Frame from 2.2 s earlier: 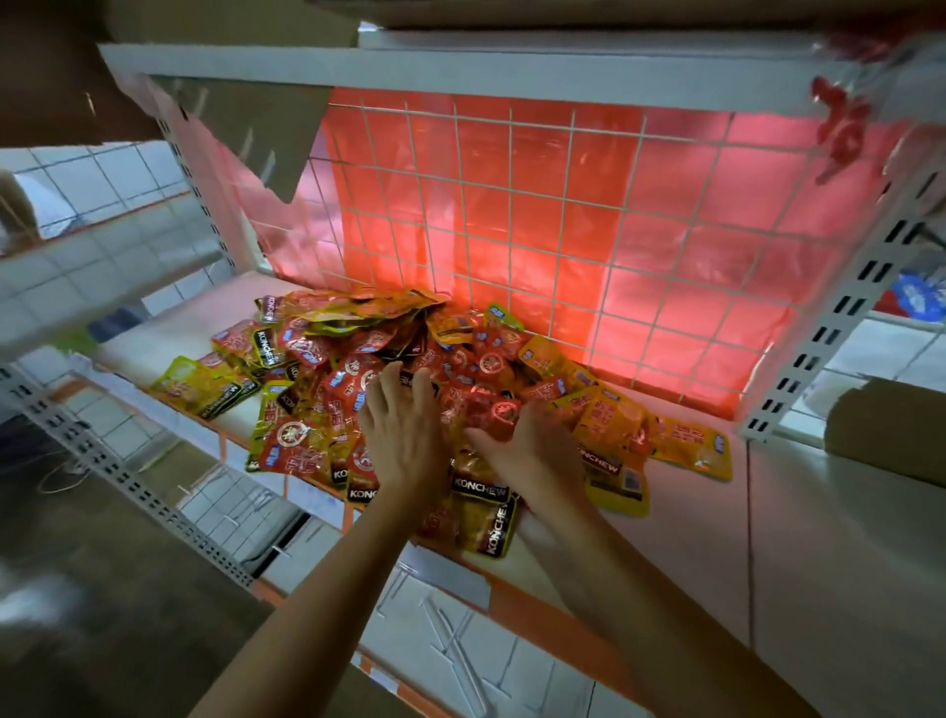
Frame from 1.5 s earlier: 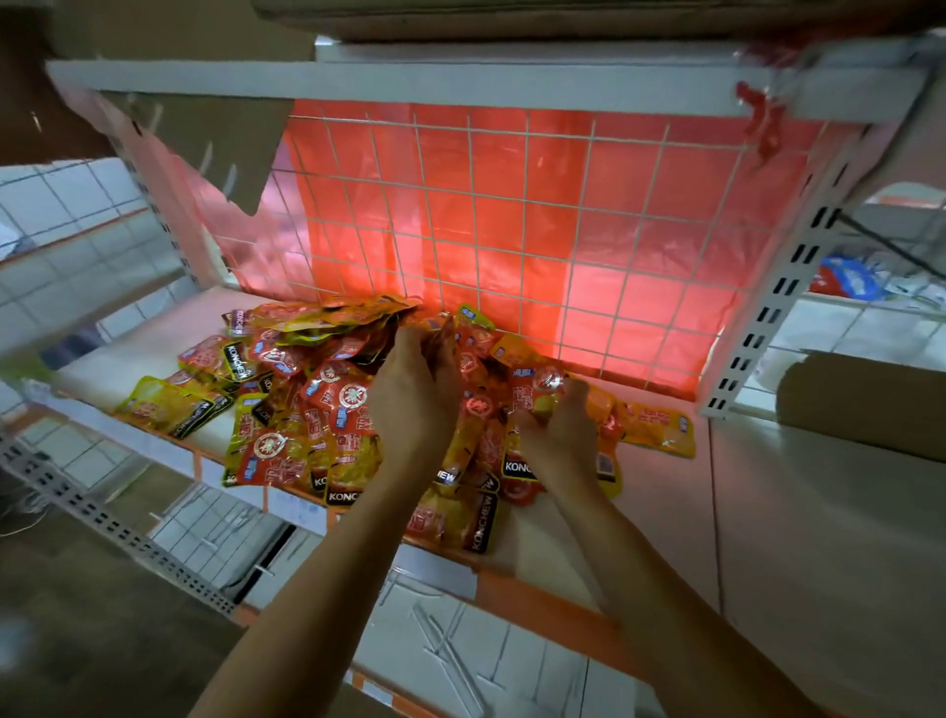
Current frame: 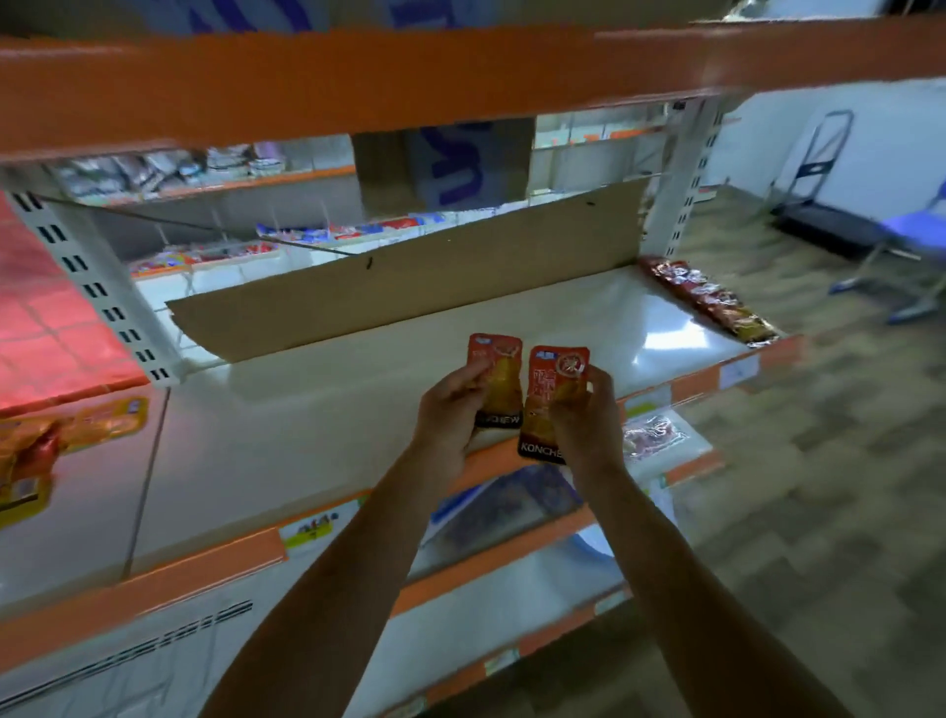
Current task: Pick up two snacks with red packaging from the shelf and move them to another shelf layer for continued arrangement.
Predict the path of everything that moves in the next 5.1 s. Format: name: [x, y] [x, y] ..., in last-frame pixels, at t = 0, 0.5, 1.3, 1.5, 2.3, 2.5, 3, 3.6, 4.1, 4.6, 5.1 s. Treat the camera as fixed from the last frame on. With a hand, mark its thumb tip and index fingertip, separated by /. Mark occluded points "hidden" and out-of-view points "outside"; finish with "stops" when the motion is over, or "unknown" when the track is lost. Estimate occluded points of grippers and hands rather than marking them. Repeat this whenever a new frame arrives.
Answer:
red snack packet: [497, 380] [614, 325] [645, 291] [642, 287] [669, 273] [654, 251] [654, 251] [654, 251] [654, 251] [654, 251] hidden
red snack packet: [553, 403] [667, 356] [682, 297] [682, 283] [679, 264] [659, 268] [645, 289] stops
left hand: [485, 395]/[495, 360] [611, 340]/[608, 311] [635, 302]/[633, 287] [638, 298]/[628, 286] [658, 252]/[649, 251] [656, 265]/[636, 249] [639, 283]/[621, 273] [637, 277]/[624, 271] [639, 282]/[627, 271] [591, 293]/[571, 278] [455, 377]/[422, 360]
right hand: [556, 402]/[570, 368] [664, 351]/[685, 327] [680, 287]/[706, 265] [680, 276]/[702, 253] [682, 255]/[691, 232] [673, 256]/[669, 237] [665, 272]/[650, 261] [656, 279]/[643, 277] [655, 285]/[645, 285] [616, 303]/[599, 288] [477, 379]/[457, 362]

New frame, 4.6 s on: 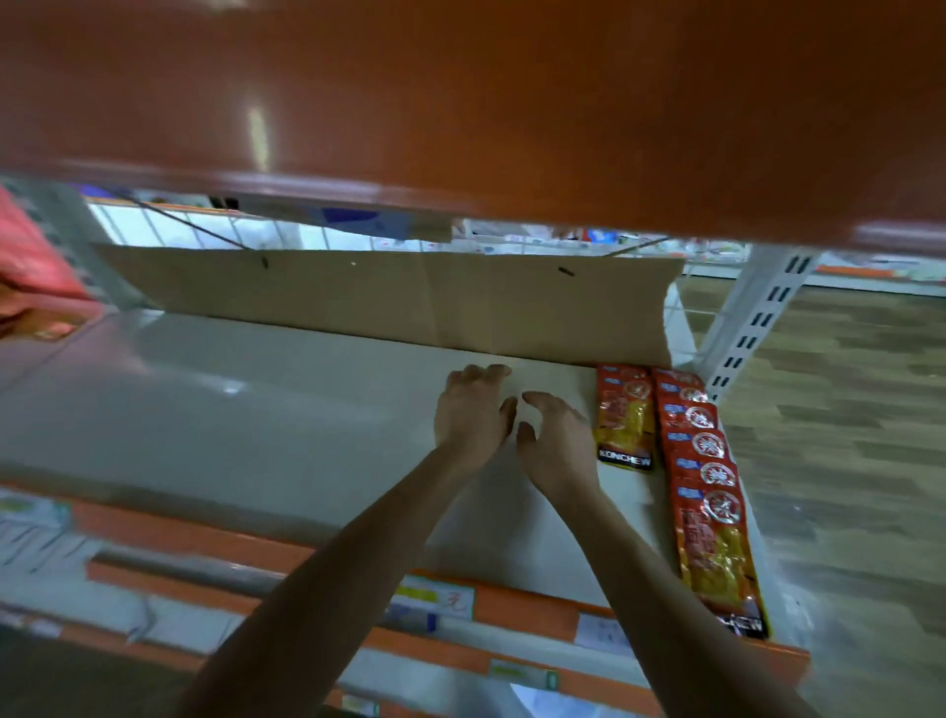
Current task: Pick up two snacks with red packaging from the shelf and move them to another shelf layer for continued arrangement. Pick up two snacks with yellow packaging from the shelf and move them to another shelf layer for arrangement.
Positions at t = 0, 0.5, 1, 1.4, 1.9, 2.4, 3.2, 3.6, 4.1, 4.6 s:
red snack packet: hidden hidden hidden hidden hidden hidden outside outside [90, 438] [237, 483]
red snack packet: hidden hidden hidden hidden hidden hidden outside outside [94, 470] [235, 554]
left hand: [509, 393]/[501, 362] [237, 424]/[220, 389] outside outside outside outside outside outside [90, 434]/[91, 426] [240, 478]/[252, 470]
right hand: [525, 423]/[524, 391] [241, 440]/[247, 409] [6, 466]/[27, 436] outside outside outside outside outside/[7, 358] [93, 477]/[94, 472] [259, 543]/[230, 553]

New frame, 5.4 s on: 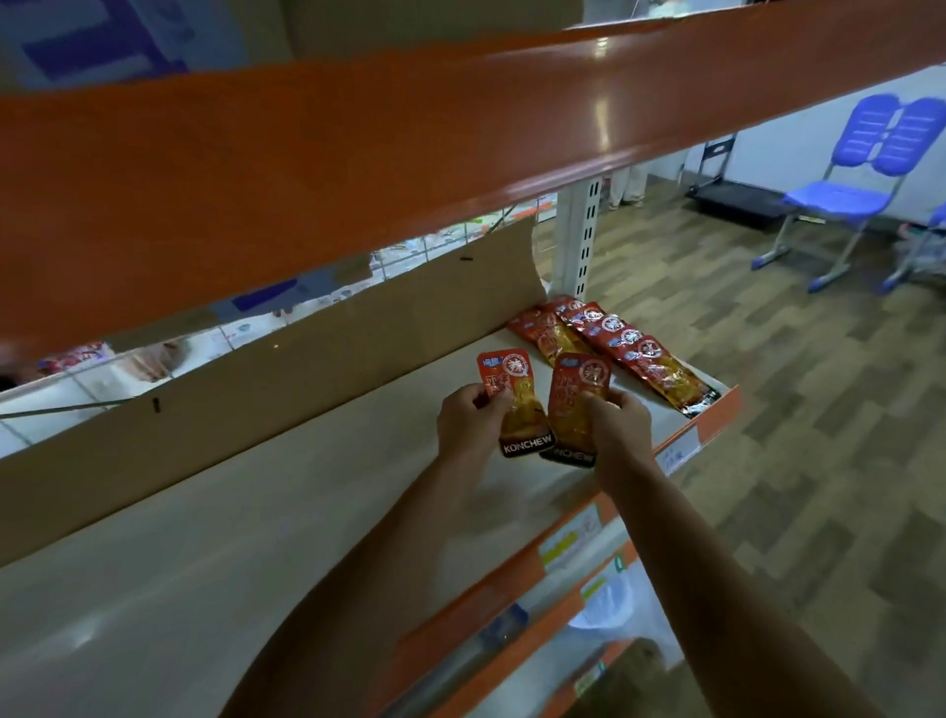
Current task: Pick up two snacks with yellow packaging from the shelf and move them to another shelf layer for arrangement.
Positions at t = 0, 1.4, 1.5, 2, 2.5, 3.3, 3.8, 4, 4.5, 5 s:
red snack packet: [514, 401] [572, 360] [572, 360] [569, 361] [567, 335] [567, 335] [567, 335] [567, 335] [567, 335] hidden
red snack packet: [576, 407] [636, 334] [635, 335] [628, 337] [611, 349] [613, 363] [614, 362] [606, 351] [611, 370] hidden
left hand: [506, 388]/[504, 393] [560, 353]/[544, 359] [562, 353]/[547, 360] [549, 350]/[536, 354] [564, 353]/[551, 347] [576, 366]/[551, 363] [569, 365]/[551, 366] [554, 364]/[542, 365] [419, 470]/[388, 454] outside
right hand: [582, 393]/[590, 390] [623, 325]/[625, 310] [622, 326]/[624, 311] [614, 328]/[616, 314] [610, 327]/[605, 315] [611, 347]/[607, 331] [603, 352]/[601, 327] [585, 361]/[579, 333] [447, 460]/[433, 425] outside/[125, 672]

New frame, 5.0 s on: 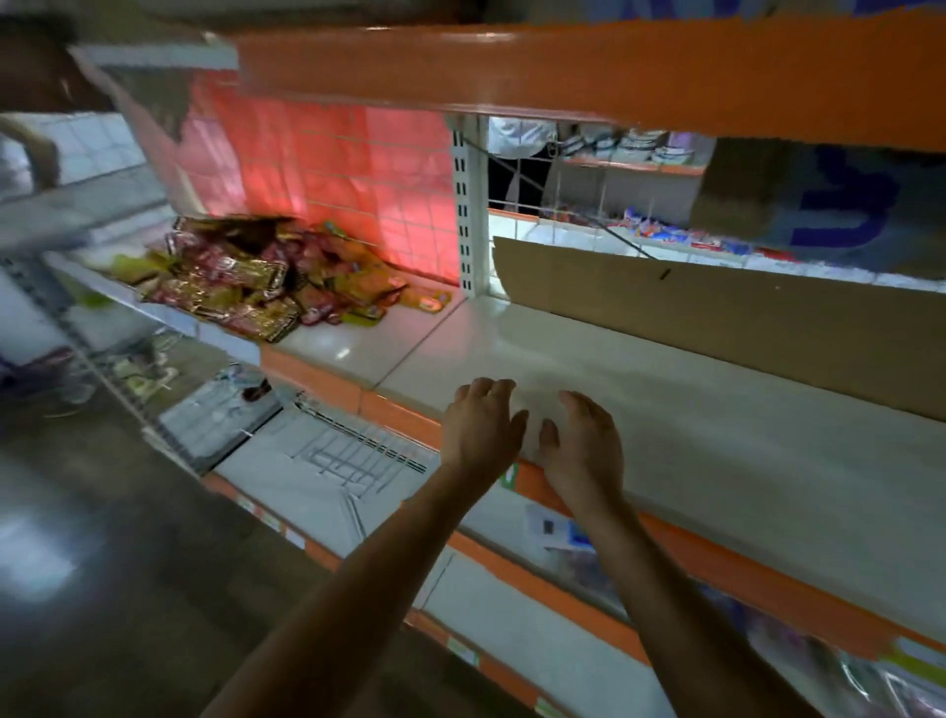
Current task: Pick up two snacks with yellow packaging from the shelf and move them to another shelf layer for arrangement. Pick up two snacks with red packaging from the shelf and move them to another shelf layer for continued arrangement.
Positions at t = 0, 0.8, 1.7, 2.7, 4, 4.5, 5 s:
yellow snack packet: hidden [357, 273] [378, 272] [457, 303] [503, 319] hidden hidden
yellow snack packet: [424, 299] [424, 299] [410, 301] [496, 330] [520, 332] [515, 328] [516, 315]
left hand: [525, 407]/[510, 375] [370, 319]/[355, 311] [374, 282]/[371, 270] [459, 307]/[458, 309] [503, 314]/[510, 319] [502, 316]/[510, 317] [410, 292]/[413, 275]
right hand: [552, 422]/[564, 392] [399, 327]/[409, 312] [418, 305]/[416, 296] [471, 333]/[504, 324] [540, 334]/[537, 346] [541, 325]/[549, 330] [420, 298]/[433, 292]

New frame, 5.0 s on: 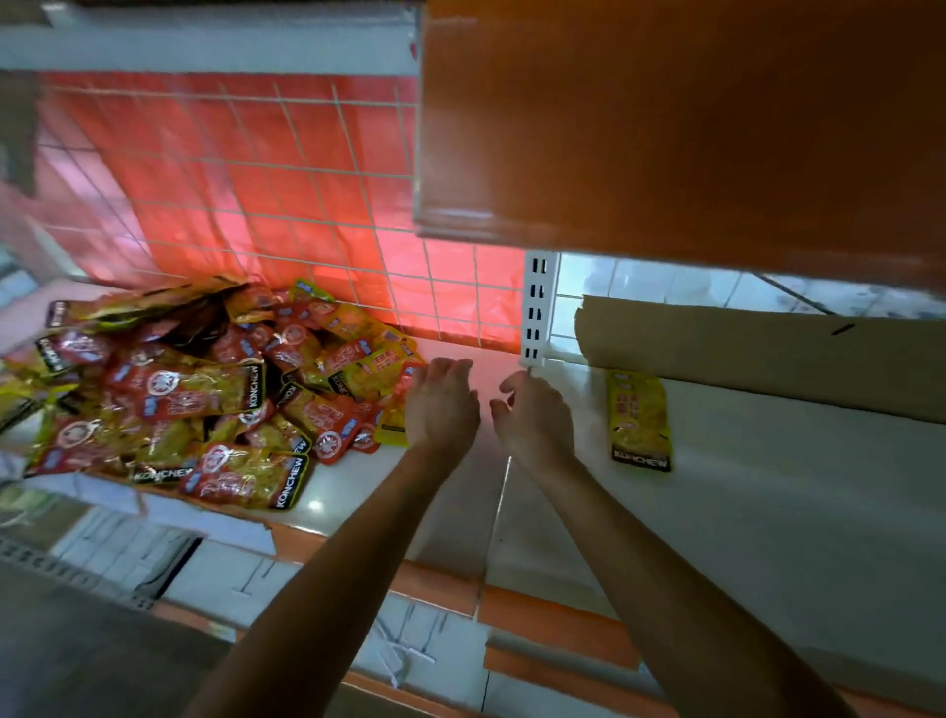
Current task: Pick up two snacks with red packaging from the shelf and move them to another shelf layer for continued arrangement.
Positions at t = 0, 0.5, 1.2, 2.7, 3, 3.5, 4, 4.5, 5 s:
yellow snack packet: [375, 370] [377, 350] [420, 351] [633, 444] [631, 442] [630, 441] [619, 441] [620, 441] [624, 434]
red snack packet: [416, 386] [414, 385] [478, 375] [707, 425] [706, 431] [694, 445] [662, 460] [663, 445] [668, 435]
left hand: [469, 383]/[462, 355] [387, 370]/[363, 353] [426, 354]/[398, 342] [619, 420]/[609, 416] [620, 420]/[605, 417] [610, 412]/[594, 400] [613, 413]/[598, 400] [614, 412]/[602, 400] [616, 406]/[609, 395]
right hand: [493, 394]/[503, 380] [389, 407]/[391, 391] [475, 371]/[481, 372] [760, 427]/[738, 406] [758, 431]/[735, 413] [741, 440]/[718, 429] [705, 448]/[688, 449] [711, 439]/[688, 428] [710, 432]/[684, 423]

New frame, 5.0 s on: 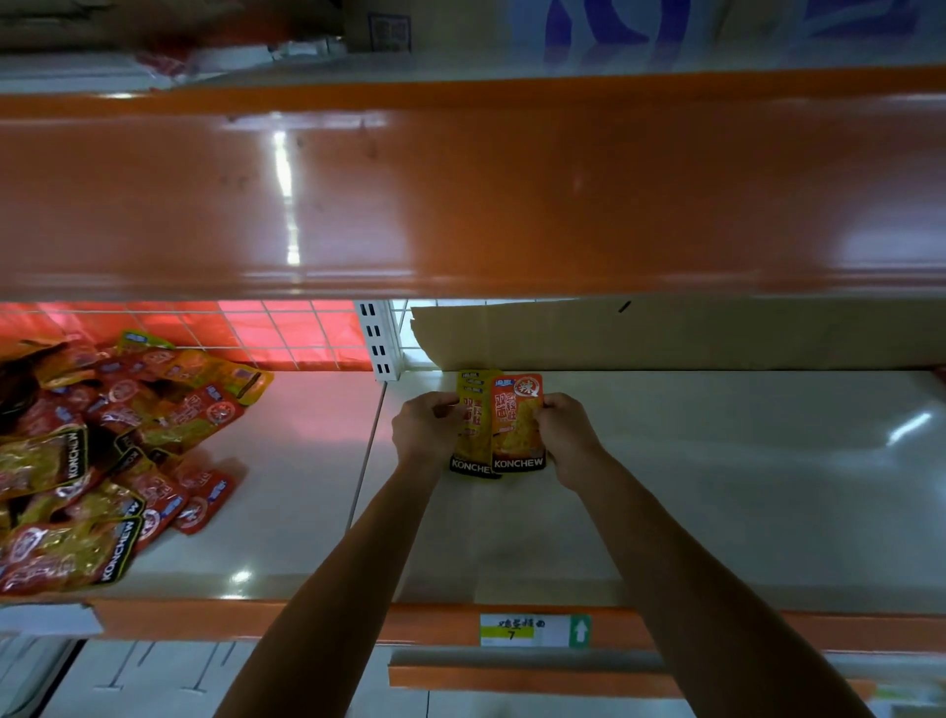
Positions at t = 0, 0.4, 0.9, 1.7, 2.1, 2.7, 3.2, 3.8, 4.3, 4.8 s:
red snack packet: [517, 422] [509, 423] [510, 425] [672, 433] [877, 446] outside outside outside outside outside
left hand: [460, 405]/[457, 395] [456, 406]/[453, 401] [458, 410]/[455, 404] [638, 407]/[632, 396] [810, 426]/[799, 416] outside outside outside outside [818, 456]/[796, 430]
right hand: [542, 413]/[522, 410] [536, 414]/[515, 413] [534, 410]/[517, 409] [683, 420]/[667, 404] [862, 431]/[833, 415] outside outside outside outside [841, 461]/[823, 426]

